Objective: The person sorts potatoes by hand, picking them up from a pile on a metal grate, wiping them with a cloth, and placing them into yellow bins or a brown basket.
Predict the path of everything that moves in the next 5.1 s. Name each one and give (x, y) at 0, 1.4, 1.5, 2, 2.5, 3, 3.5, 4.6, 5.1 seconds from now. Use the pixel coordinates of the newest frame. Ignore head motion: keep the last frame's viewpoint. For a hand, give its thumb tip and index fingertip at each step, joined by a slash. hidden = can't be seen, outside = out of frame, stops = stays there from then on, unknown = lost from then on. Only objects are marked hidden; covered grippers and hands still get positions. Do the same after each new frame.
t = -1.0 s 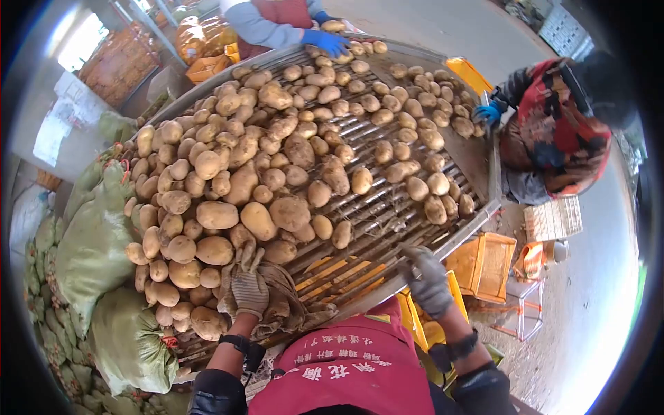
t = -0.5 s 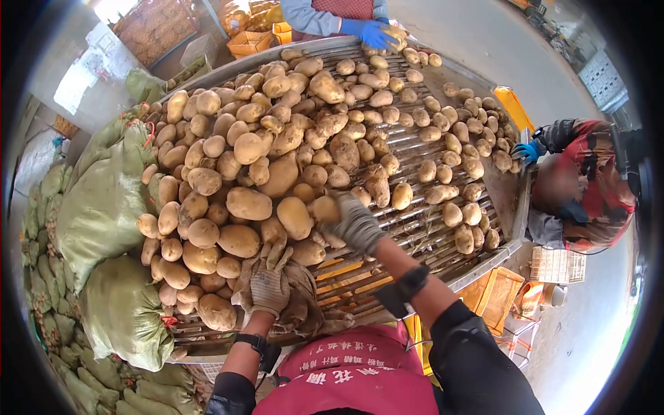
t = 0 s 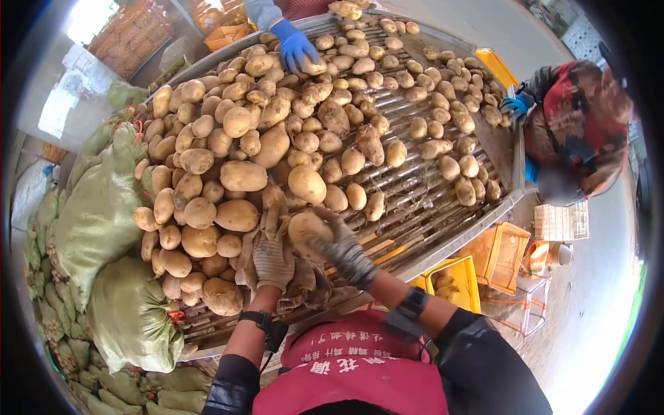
large round tan potato: (309, 232) (452, 299) hidden hidden hidden hidden hidden hidden hidden
muddy oblong potato: (370, 145) (370, 145) (370, 145) (370, 145) (369, 143) (394, 143) (402, 158) (306, 249) (440, 265)
left hand: (287, 242)/(288, 217) (291, 259)/(299, 233) (300, 259)/(307, 230) (299, 257)/(301, 231) (296, 266)/(297, 242) (296, 266)/(297, 243) (294, 261)/(298, 238) (290, 248)/(297, 227) (289, 250)/(288, 231)
right hand: (305, 239)/(314, 209) (463, 300)/(456, 291) (462, 316)/(477, 309) (455, 207)/(464, 180) (377, 149)/(370, 125) (399, 154)/(406, 120) (440, 149)/(403, 158) (306, 282)/(312, 263) (456, 285)/(445, 268)

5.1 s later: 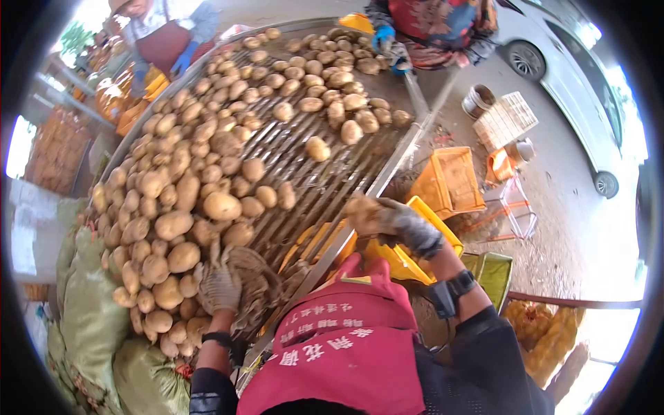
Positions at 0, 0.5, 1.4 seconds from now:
right hand: (376, 220)/(364, 213) (438, 219)/(448, 212) (222, 222)/(218, 192)

